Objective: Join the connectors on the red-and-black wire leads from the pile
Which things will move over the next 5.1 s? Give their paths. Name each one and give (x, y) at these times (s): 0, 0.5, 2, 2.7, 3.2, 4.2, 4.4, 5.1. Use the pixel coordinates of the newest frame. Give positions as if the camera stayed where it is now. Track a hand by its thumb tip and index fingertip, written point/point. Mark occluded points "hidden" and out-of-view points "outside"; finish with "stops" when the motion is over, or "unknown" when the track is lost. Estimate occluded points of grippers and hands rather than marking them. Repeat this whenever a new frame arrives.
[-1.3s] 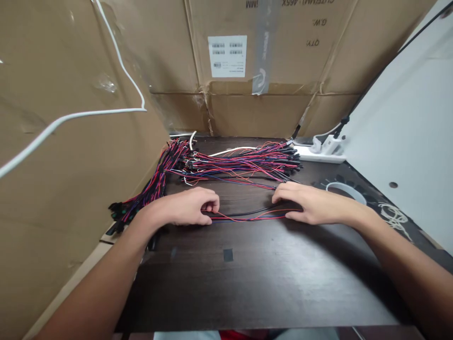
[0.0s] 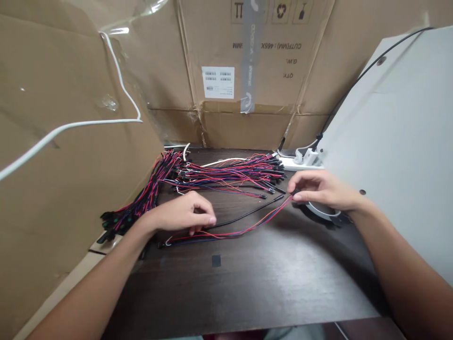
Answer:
red-and-black wire lead set: (234, 230) (276, 215) (230, 264) (260, 213) (259, 212) (259, 222) stops
left hand: (219, 222)/(210, 231) (279, 220)/(281, 225) (263, 224)/(266, 227) (253, 222)/(254, 225) (250, 222)/(249, 226) (251, 226)/(254, 229) (252, 224)/(259, 228) (253, 226)/(255, 229)
right hand: (291, 199)/(291, 195) (281, 215)/(282, 208) (272, 200)/(263, 194) (266, 200)/(277, 211) (271, 195)/(279, 205) (265, 216)/(271, 223) stops

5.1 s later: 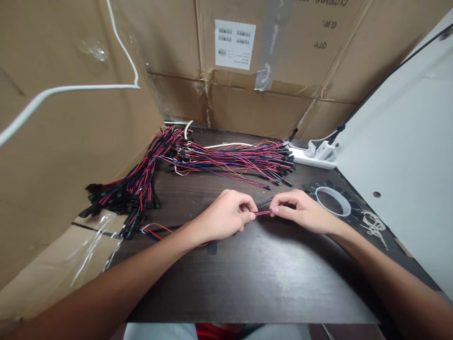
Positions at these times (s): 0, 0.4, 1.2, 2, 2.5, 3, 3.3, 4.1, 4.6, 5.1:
left hand: (254, 216)/(256, 220) (254, 221)/(255, 223) (256, 221)/(254, 223) (260, 221)/(263, 217) (262, 216)/(260, 221) (259, 211)/(257, 215) (261, 211)/(258, 216) (265, 216)/(264, 219) (264, 217)/(262, 227) (262, 216)/(265, 226)
right hand: (271, 208)/(275, 219) (269, 213)/(273, 221) (271, 206)/(279, 215) (268, 203)/(274, 206) (266, 207)/(275, 209) (266, 208)/(277, 208) (267, 205)/(278, 208) (268, 203)/(280, 208) (266, 207)/(279, 211) (269, 199)/(284, 207)

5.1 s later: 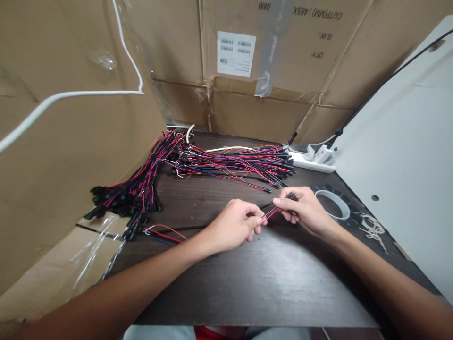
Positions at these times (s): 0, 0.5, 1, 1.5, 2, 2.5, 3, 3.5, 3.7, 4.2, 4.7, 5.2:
red-and-black wire lead set: (269, 213) (271, 206) (270, 204) (268, 207) (267, 208) (267, 209) (265, 209) (264, 207) (263, 206) (261, 205) (261, 205) (257, 206)
left hand: (263, 219)/(266, 228) (262, 213)/(266, 219) (260, 208)/(263, 216) (258, 211)/(264, 218) (264, 213)/(263, 216) (266, 212)/(261, 217) (261, 212)/(259, 216) (256, 210)/(256, 214) (253, 208)/(254, 212) (249, 206)/(251, 211) stops
right hand: (269, 202)/(284, 210) (280, 191)/(291, 202) (280, 190)/(290, 198) (280, 197)/(286, 202) (268, 207)/(278, 212) (269, 204)/(284, 213) (272, 202)/(285, 208) (274, 200)/(286, 208) (273, 200)/(285, 209) (271, 202)/(278, 209) (281, 197)/(277, 199) (312, 196)/(300, 197)

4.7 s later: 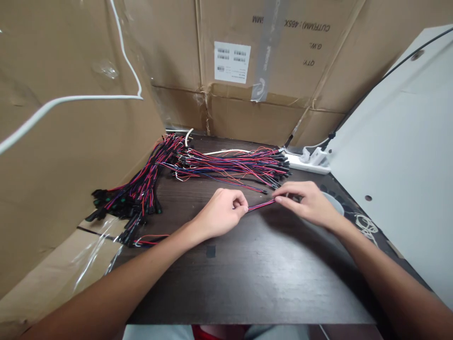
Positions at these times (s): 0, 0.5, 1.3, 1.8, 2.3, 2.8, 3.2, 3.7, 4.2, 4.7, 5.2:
small piece of tape: hidden hidden hidden hidden (315, 197) (309, 187) (273, 168) (266, 180) (265, 183) (262, 184) (257, 189)
left hand: (243, 208)/(245, 214) (244, 208)/(245, 212) (244, 209)/(245, 215) (244, 209)/(246, 215) (244, 210)/(245, 216) (244, 210)/(245, 215) (243, 210)/(245, 216) (244, 210)/(247, 215) (253, 211)/(254, 215) (255, 211)/(259, 216) (254, 213)/(259, 220)
right hand: (277, 198)/(273, 200) (307, 196)/(296, 198) (309, 200)/(306, 203) (312, 203)/(314, 202) (320, 202)/(318, 198) (309, 186)/(312, 182) (276, 204)/(275, 173) (272, 207)/(267, 184) (270, 209)/(267, 186) (269, 211)/(265, 189) (268, 214)/(262, 193)

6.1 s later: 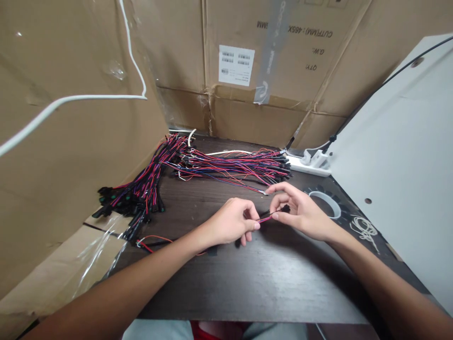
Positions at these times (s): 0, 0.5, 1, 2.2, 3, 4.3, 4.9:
small piece of tape: (263, 192) (267, 192) (272, 189) (256, 197) (259, 196) (262, 197) (254, 195)
left hand: (258, 225)/(256, 224) (259, 226)/(256, 226) (262, 224)/(255, 225) (252, 221)/(257, 228) (252, 220)/(257, 226) (250, 220)/(251, 225) (255, 221)/(255, 226)
right hand: (273, 216)/(268, 195) (274, 214)/(271, 194) (275, 212)/(277, 190) (271, 221)/(258, 201) (271, 222)/(262, 201) (271, 218)/(267, 202) (265, 222)/(253, 199)

